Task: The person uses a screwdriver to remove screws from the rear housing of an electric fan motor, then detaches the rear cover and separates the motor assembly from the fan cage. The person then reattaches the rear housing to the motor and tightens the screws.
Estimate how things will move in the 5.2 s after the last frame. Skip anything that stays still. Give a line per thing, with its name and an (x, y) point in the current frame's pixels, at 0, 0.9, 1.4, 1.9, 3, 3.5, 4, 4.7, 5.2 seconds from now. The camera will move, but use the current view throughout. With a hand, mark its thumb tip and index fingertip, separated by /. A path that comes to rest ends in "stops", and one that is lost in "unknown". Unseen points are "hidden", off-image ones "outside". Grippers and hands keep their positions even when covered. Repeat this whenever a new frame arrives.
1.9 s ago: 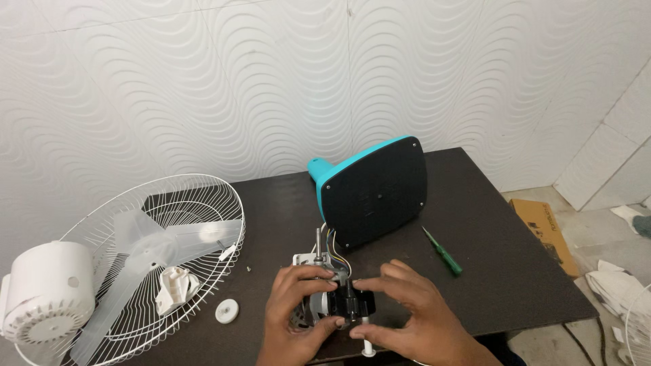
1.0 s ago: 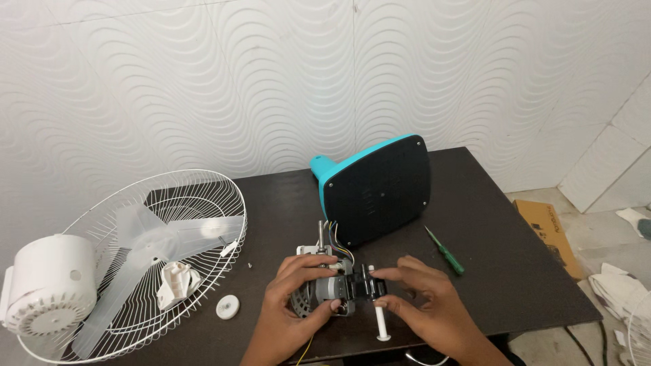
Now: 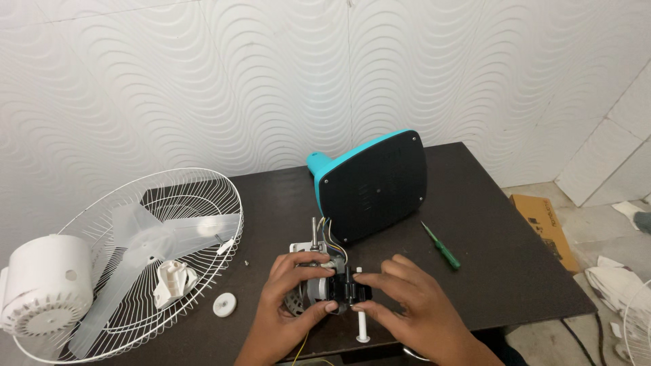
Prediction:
grey metal fan motor: (314, 285) (299, 288) (302, 282) (293, 285) stops
black rear gearbox housing with white knob: (349, 290) (330, 292) (330, 287) (309, 285) (310, 281) stops
left hand: (336, 305)/(332, 276) (323, 315)/(310, 283) (330, 308)/(306, 259) (329, 309)/(287, 263) (316, 306)/(294, 281) stops
right hand: (359, 312)/(359, 276) (340, 314)/(338, 281) (343, 306)/(339, 273) (321, 307)/(311, 271) (326, 299)/(313, 262) (324, 301)/(315, 264) (324, 300)/(315, 264) (324, 303)/(319, 266) (319, 300)/(316, 261)

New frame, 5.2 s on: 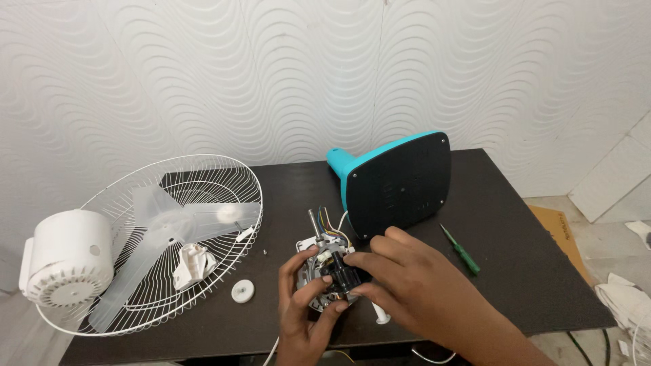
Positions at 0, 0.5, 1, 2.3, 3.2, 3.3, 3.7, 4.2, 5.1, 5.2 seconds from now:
grey metal fan motor: (322, 276) (324, 277) (324, 275) (333, 276) (355, 279) stops
black rear gearbox housing with white knob: (346, 277) (350, 271) (348, 267) (366, 286) (394, 287) (393, 286) (393, 286) (392, 286) (391, 280) (392, 279)
small metal screw: hidden hidden (410, 249) hidden (375, 283) (373, 282) (371, 282) stops
left hand: (348, 301)/(330, 276) (345, 299)/(327, 273) (342, 295)/(327, 269) (361, 310)/(352, 285) (382, 315)/(383, 287) (383, 315)/(383, 287) (384, 313)/(382, 287) (383, 314)/(383, 287) (381, 312)/(383, 290) (382, 310)/(383, 292)
right hand: (354, 295)/(351, 256) (428, 230)/(397, 230) (408, 249)/(396, 250) (345, 274)/(340, 272) (377, 289)/(372, 280) (377, 289)/(374, 281) (375, 288)/(374, 282) (370, 286)/(373, 280) stops

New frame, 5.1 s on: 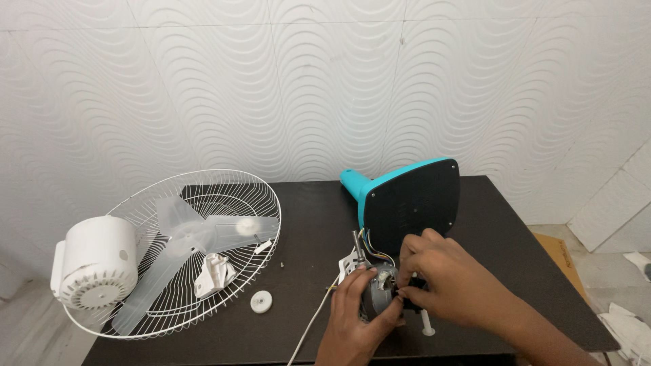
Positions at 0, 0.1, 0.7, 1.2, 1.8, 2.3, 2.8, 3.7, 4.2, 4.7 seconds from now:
grey metal fan motor: (376, 288) (376, 288) (375, 285) (375, 284) (373, 285) (361, 275) stops
black rear gearbox housing with white knob: (413, 293) (413, 292) (410, 289) (409, 288) (411, 288) (393, 274) stops
small metal screw: (395, 290) (395, 291) (393, 285) (392, 284) (392, 283) (377, 268) stops
left hand: (403, 323)/(406, 302) (403, 322)/(406, 304) (403, 321)/(393, 301) (403, 321)/(394, 302) (401, 319)/(401, 298) (384, 308)/(382, 279) (383, 306)/(370, 277) stops
right hand: (401, 296)/(405, 289) (401, 297)/(404, 288) (393, 292)/(397, 282) (393, 293)/(401, 286) (398, 292)/(396, 281) (384, 277)/(384, 262) stops

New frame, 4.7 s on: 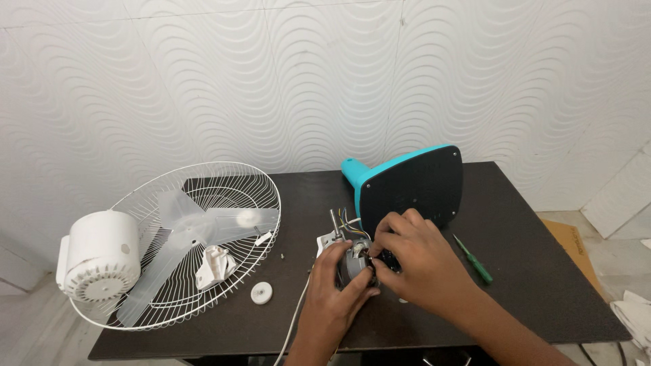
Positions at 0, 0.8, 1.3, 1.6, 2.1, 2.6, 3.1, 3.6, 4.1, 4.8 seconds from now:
green screwdriver: (474, 260) (472, 258) (446, 244) (413, 254) stops
right hand: (376, 266)/(377, 256) (469, 260)/(479, 258) (434, 255)/(433, 239) (430, 263)/(419, 249) (424, 262)/(414, 252) (417, 264)/(408, 249) (421, 261)/(413, 247) (417, 259)/(410, 246) (412, 256)/(412, 247) (414, 261)/(412, 244)

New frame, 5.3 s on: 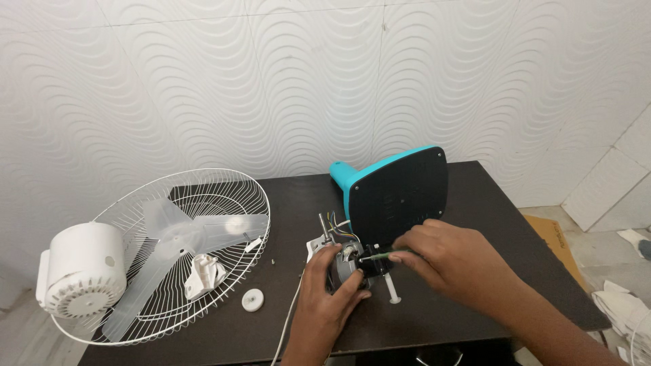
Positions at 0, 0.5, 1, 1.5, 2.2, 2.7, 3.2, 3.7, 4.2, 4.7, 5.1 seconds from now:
grey metal fan motor: (343, 263) (343, 263) (343, 263) (344, 263) (343, 265) (343, 265) (344, 265) (344, 279) (342, 296) (337, 295) (323, 287)
black rear gearbox housing with white knob: (375, 261) (375, 261) (375, 261) (374, 261) (373, 263) (372, 263) (371, 263) (374, 280) (369, 295) (358, 294) (346, 286)
green screwdriver: (397, 253) (399, 255) (398, 256) (397, 259) (394, 260) (398, 257) (401, 256) (408, 273) (404, 289) (394, 289) (412, 261)
left hand: (369, 297)/(360, 271) (370, 296)/(359, 270) (369, 297)/(360, 272) (369, 296)/(360, 271) (370, 297)/(359, 272) (370, 299)/(362, 273) (369, 299)/(360, 272) (365, 308)/(331, 279) (363, 318)/(337, 274) (356, 317)/(332, 276) (348, 312)/(321, 275)
right hand: (397, 260)/(401, 249) (396, 266)/(397, 245) (397, 267)/(400, 256) (391, 266)/(404, 258) (388, 272)/(393, 261) (378, 264)/(382, 263) (381, 259)/(388, 265) (400, 284)/(388, 257) (379, 317)/(366, 274) (365, 315)/(360, 269) (411, 262)/(397, 255)

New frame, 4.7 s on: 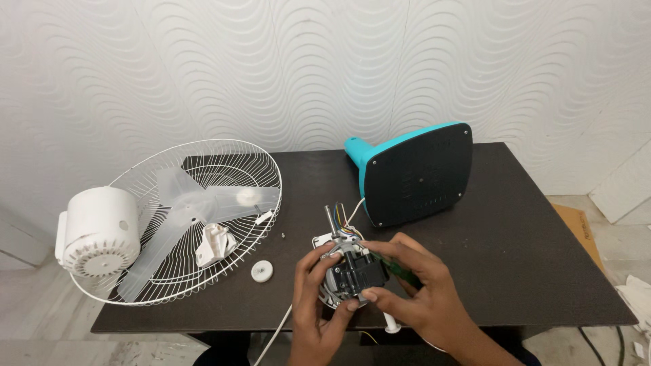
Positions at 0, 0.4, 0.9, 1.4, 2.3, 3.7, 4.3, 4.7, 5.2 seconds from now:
grey metal fan motor: (341, 272) (327, 264) (347, 260) (356, 248) (387, 249) (387, 256) (387, 256) (390, 260) (390, 255)
black rear gearbox housing with white knob: (362, 273) (351, 264) (380, 267) (393, 251) (418, 267) (418, 275) (418, 275) (418, 282) (417, 282)
green screwdriver: (400, 270) (421, 244) (439, 245) (437, 244) (435, 244) (433, 244) (432, 244) (441, 252) (433, 241)
small metal screw: (283, 235) (283, 235) (283, 235) (283, 235) (283, 235) hidden hidden hidden (419, 254)
left hand: (359, 296)/(337, 253) (351, 290)/(325, 252) (371, 293)/(355, 257) (382, 279)/(367, 239) (412, 281)/(410, 243) (272, 233)/(276, 231) (282, 231)/(284, 228) (388, 254)/(389, 246) (418, 266)/(416, 259)
right hand: (368, 294)/(365, 248) (420, 245)/(406, 237) (430, 248)/(429, 237) (430, 248)/(430, 236) (429, 250)/(426, 235) (429, 249)/(428, 237) (428, 249)/(428, 238) (424, 253)/(420, 233) (422, 272)/(418, 258)

